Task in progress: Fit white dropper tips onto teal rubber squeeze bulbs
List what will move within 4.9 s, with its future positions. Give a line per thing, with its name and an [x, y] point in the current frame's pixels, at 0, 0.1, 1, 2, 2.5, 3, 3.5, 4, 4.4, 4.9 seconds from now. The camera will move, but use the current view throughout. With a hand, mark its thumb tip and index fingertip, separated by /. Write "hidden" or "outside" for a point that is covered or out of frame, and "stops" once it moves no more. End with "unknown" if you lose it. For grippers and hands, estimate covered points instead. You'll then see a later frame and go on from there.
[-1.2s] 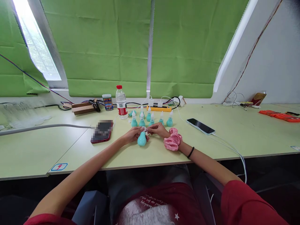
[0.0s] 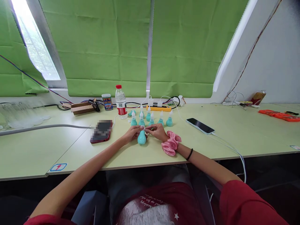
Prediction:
teal rubber squeeze bulb: [142, 139] [141, 139] [137, 138] [135, 138] [135, 139] [135, 138] [140, 138] [138, 137] [136, 139] [152, 132]
translucent white dropper collar: [143, 129] [143, 129] [143, 130] [142, 131] [143, 132] [143, 131] [142, 129] [143, 129] [143, 130] [150, 124]
left hand: [144, 128]/[147, 130] [144, 128]/[147, 131] [143, 128]/[144, 133] [143, 129]/[142, 136] [143, 129]/[143, 137] [143, 128]/[144, 135] [143, 127]/[144, 131] [143, 127]/[145, 132] [143, 129]/[144, 130] [144, 127]/[145, 129]
right hand: [145, 131]/[145, 130] [145, 131]/[144, 131] [145, 132]/[144, 130] [145, 134]/[143, 131] [146, 134]/[145, 131] [145, 133]/[143, 131] [145, 129]/[145, 129] [144, 132]/[144, 127] [143, 134]/[141, 129] [151, 121]/[149, 123]

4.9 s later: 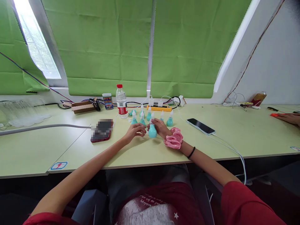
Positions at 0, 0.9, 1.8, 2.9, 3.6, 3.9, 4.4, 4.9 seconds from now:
translucent white dropper collar: [151, 124] [147, 128] [147, 127] [148, 127] [148, 126] [152, 122] [147, 133] [143, 130]
left hand: [145, 127]/[145, 129] [146, 130]/[147, 131] [146, 129]/[147, 129] [146, 129]/[145, 131] [147, 129]/[148, 130] [142, 129]/[143, 130] [143, 127]/[144, 132] [144, 126]/[140, 136]
right hand: [152, 120]/[150, 123] [148, 124]/[147, 132] [148, 123]/[149, 131] [150, 121]/[149, 129] [149, 119]/[147, 129] [152, 118]/[150, 121] [147, 125]/[147, 132] [144, 131]/[146, 136]

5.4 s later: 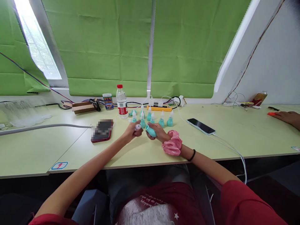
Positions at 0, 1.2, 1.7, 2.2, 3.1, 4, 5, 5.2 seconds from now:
teal rubber squeeze bulb: [143, 124] [143, 124] [145, 118] [156, 124] [157, 123] [157, 125] [160, 125] [160, 125]
translucent white dropper collar: [142, 116] [142, 116] [142, 113] [149, 119] [152, 119] [152, 119] [154, 118] [154, 118]
left hand: [141, 120]/[136, 130] [143, 116]/[140, 109] [145, 115]/[143, 111] [149, 116]/[150, 117] [151, 123]/[150, 122] [151, 121]/[150, 123] [143, 126]/[143, 127] [141, 127]/[142, 128]
right hand: [148, 123]/[149, 132] [155, 129]/[155, 127] [153, 124]/[154, 118] [153, 126]/[151, 118] [153, 123]/[153, 119] [153, 124]/[153, 119] [157, 120]/[157, 122] [157, 120]/[156, 122]

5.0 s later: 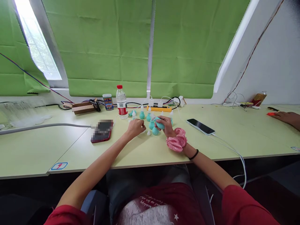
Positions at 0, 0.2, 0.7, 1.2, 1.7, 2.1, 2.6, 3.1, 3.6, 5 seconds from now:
teal rubber squeeze bulb: [160, 125] [160, 125] [156, 126] [154, 128] [155, 127] [159, 124] [162, 120] [165, 118] [163, 129] hidden
translucent white dropper collar: [154, 118] [154, 118] [148, 122] [146, 123] [144, 123] hidden hidden hidden hidden hidden
left hand: [143, 126]/[143, 128] [141, 127]/[142, 128] [145, 121]/[146, 127] [151, 121]/[143, 128] [148, 119]/[141, 126] [149, 126]/[145, 128] [150, 130]/[149, 129] [148, 133]/[147, 131] [148, 131]/[146, 128] [144, 127]/[148, 126]
right hand: [157, 120]/[157, 122] [157, 121]/[156, 122] [151, 127]/[152, 124] [148, 131]/[148, 130] [150, 127]/[150, 128] [153, 123]/[154, 123] [158, 118]/[158, 120] [162, 118]/[164, 120] [161, 125]/[163, 125] [150, 124]/[149, 115]

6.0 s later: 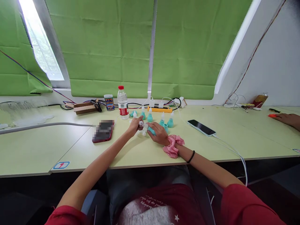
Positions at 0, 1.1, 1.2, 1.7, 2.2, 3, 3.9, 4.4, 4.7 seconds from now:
teal rubber squeeze bulb: [152, 131] [153, 131] [153, 131] [154, 130] [153, 131] [154, 128] [157, 127] [153, 130] [151, 131]
left hand: [143, 115]/[141, 124] [143, 125]/[149, 124] [145, 125]/[151, 124] [151, 126]/[150, 127] [147, 127]/[148, 129] [148, 125]/[149, 126] [142, 126]/[144, 125] [147, 123]/[148, 130] [149, 124]/[143, 131]
right hand: [149, 131]/[146, 124] [150, 130]/[151, 128] [150, 130]/[151, 128] [151, 129]/[152, 127] [151, 131]/[152, 129] [151, 127]/[152, 125] [153, 126]/[154, 124] [148, 132]/[150, 129] [146, 133]/[148, 131]

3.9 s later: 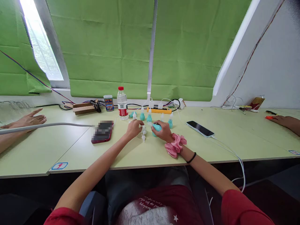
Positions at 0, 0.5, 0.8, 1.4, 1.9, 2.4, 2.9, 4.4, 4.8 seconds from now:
teal rubber squeeze bulb: [157, 128] [153, 131] [151, 132] [161, 125] [174, 127] [172, 129] stops
teal rubber squeeze bulb: [170, 124] [170, 124] [170, 124] [170, 124] [170, 124] [170, 124] [171, 115] [150, 132] [153, 130]
translucent white dropper tip: [151, 124] [147, 129] hidden hidden hidden hidden hidden hidden hidden
left hand: [141, 127]/[144, 126] [147, 124]/[148, 130] [149, 124]/[143, 132] [148, 132]/[148, 130] [149, 132]/[150, 128] [149, 132]/[151, 127] [150, 134]/[152, 126] [143, 130]/[145, 124] [147, 125]/[149, 126]
right hand: [152, 127]/[154, 125] [148, 133]/[150, 130] [146, 134]/[147, 132] [155, 124]/[157, 121] [172, 123]/[173, 123] [171, 121]/[177, 116] [173, 112]/[174, 111] [146, 132]/[147, 130] [149, 127]/[150, 127]

